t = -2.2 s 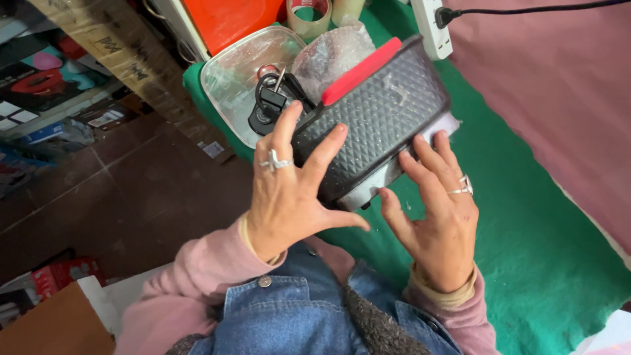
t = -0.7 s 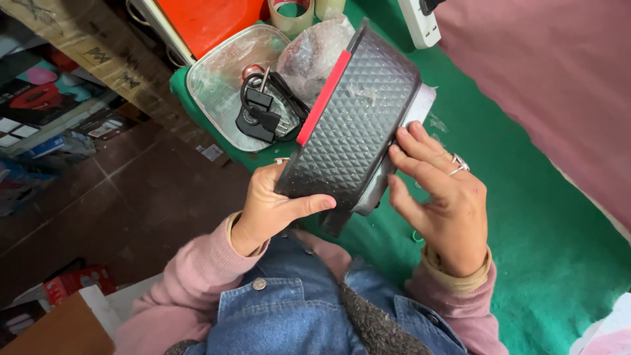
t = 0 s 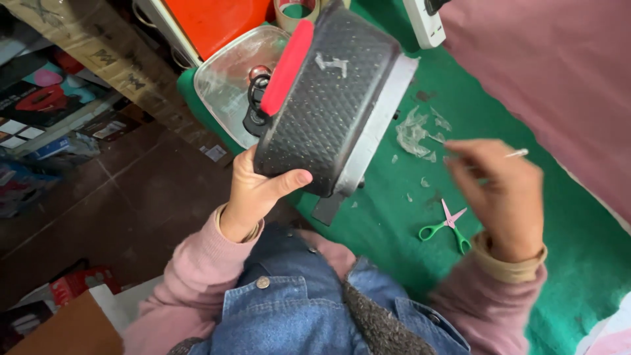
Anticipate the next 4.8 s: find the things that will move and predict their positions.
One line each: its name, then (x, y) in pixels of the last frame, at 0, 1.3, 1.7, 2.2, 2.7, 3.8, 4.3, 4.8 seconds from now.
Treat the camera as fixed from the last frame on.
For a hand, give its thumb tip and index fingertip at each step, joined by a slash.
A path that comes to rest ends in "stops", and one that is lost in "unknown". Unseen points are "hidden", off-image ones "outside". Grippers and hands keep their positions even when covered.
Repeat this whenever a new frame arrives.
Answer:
small green-handled scissors: (449, 223) (409, 174) (397, 173) (398, 190) (399, 187) (391, 186) (385, 185) (382, 187)
left hand: (308, 175)/(303, 147) (322, 185)/(316, 161) (324, 185)/(318, 159) (321, 190)/(315, 162) (320, 192)/(314, 165) (319, 193)/(312, 166) (319, 197)/(312, 166) (313, 193)/(307, 166)
right hand: (452, 164)/(451, 146) (398, 179)/(411, 171) (387, 171)/(400, 166) (402, 183)/(386, 176) (399, 181)/(387, 175) (410, 174)/(389, 172) (402, 169)/(388, 170) (400, 167)/(388, 175)

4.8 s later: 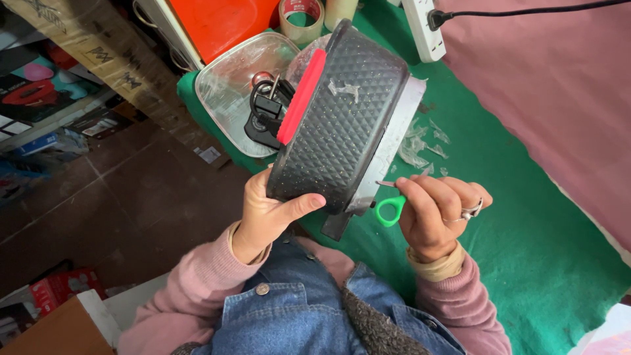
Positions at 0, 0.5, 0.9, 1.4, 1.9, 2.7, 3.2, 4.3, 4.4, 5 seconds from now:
black electric pot with red handles: (343, 121) (341, 124) (337, 125) (341, 134) (344, 140) (346, 141) (344, 139) (335, 135) (331, 134) (341, 141)
small green-handled scissors: (402, 197) (434, 178) stops
left hand: (321, 199)/(316, 172) (318, 203)/(313, 168) (311, 204)/(308, 172) (321, 217)/(317, 197) (325, 227)/(319, 207) (325, 229)/(317, 203) (325, 227)/(319, 203) (316, 226)/(311, 201) (313, 223)/(307, 201) (320, 229)/(313, 203)
right hand: (409, 176)/(397, 183) (424, 170)/(427, 167) (420, 186)/(435, 160) (377, 197)/(394, 181) (380, 201)/(399, 193) (386, 205)/(390, 195) (384, 202)/(392, 194) (395, 182)/(403, 176) (397, 180)/(401, 173) (373, 193)/(396, 190)

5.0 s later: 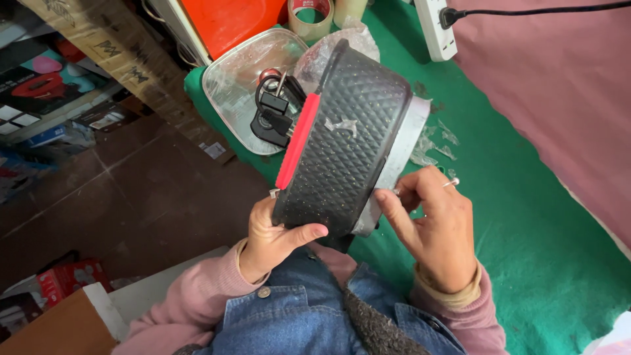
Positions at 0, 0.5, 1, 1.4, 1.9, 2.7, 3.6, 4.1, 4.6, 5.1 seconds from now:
black electric pot with red handles: (347, 141) (346, 143) (342, 150) (319, 137) (332, 132) (346, 169) (346, 178) (355, 173) (364, 170) (371, 159)
left hand: (324, 230)/(318, 203) (321, 234)/(318, 207) (305, 234)/(303, 198) (272, 206)/(274, 170) (266, 176)/(269, 148) (279, 107)/(293, 115) (289, 117)/(301, 123) (300, 113)/(309, 121) (306, 106)/(315, 118) (310, 95)/(318, 92)
right hand: (379, 194)/(402, 192) (381, 197)/(409, 216) (441, 155)/(444, 147) (429, 171)/(441, 161) (408, 136)/(415, 103) (413, 187)/(422, 159) (358, 180)/(349, 161) (372, 169)/(375, 161) (438, 177)/(465, 99) (439, 152)/(426, 115)

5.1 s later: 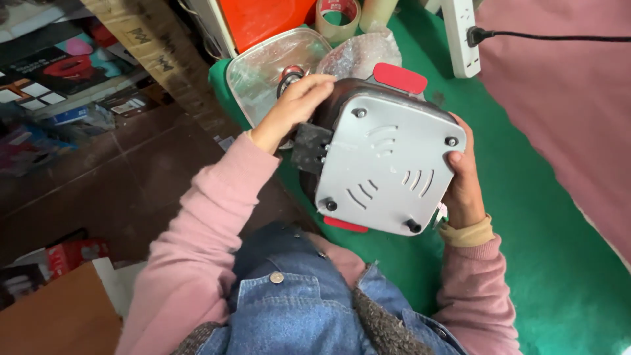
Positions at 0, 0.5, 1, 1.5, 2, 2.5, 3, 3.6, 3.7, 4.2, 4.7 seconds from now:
left hand: (328, 87)/(335, 85) (320, 105)/(335, 97) (321, 110)/(326, 105) (328, 115)/(330, 100) (331, 118)/(332, 101) (339, 133)/(343, 119) (341, 126)/(345, 114) (350, 135)/(351, 122) (352, 135)/(352, 123) (351, 134)/(357, 119) (353, 135)/(350, 127)
right hand: (454, 152)/(444, 115) (447, 138)/(434, 120) (435, 137)/(459, 108) (357, 137)/(353, 119) (351, 134)/(352, 125) (353, 138)/(357, 126) (356, 139)/(357, 120) (362, 139)/(360, 123) (360, 141)/(360, 123) (367, 139)/(367, 130) (369, 140)/(365, 131)

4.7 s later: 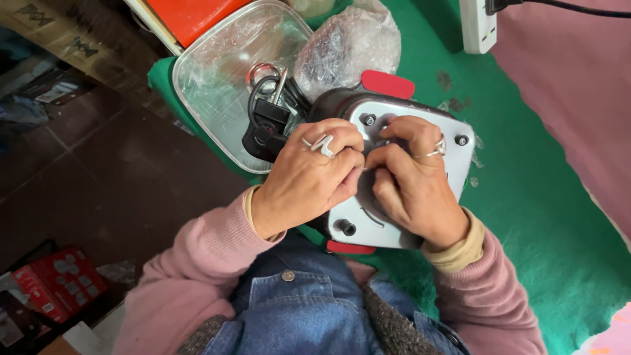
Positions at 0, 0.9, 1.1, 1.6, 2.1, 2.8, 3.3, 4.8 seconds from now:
left hand: (359, 171)/(355, 164) (358, 173)/(359, 165) (356, 178)/(358, 169) (352, 189)/(358, 175) (360, 182)/(355, 181) (363, 176)/(359, 177) (360, 185)/(361, 180) (358, 172)/(354, 171)
right hand: (378, 172)/(373, 162) (375, 177)/(372, 165) (377, 175)/(377, 169) (379, 173)/(380, 167) (396, 174)/(382, 165) (375, 174)/(370, 168) (387, 175)/(382, 179) (371, 196)/(372, 184)

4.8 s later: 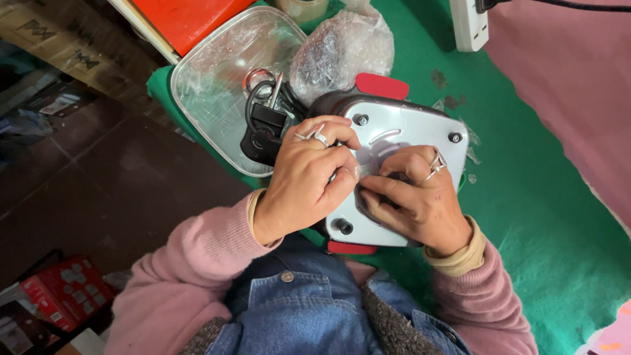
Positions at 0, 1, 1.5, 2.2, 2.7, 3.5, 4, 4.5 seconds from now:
left hand: (352, 171)/(348, 170) (352, 174)/(351, 164) (354, 170)/(350, 165) (355, 168)/(351, 165) (355, 169)/(350, 166) (355, 171)/(351, 168) (355, 172)/(353, 167) (354, 169)/(357, 150)
right hand: (367, 195)/(367, 182) (368, 185)/(375, 173) (370, 187)/(374, 177) (374, 190)/(392, 178) (377, 187)/(386, 178) (378, 189)/(388, 179) (374, 195)/(385, 184) (401, 184)/(400, 167)

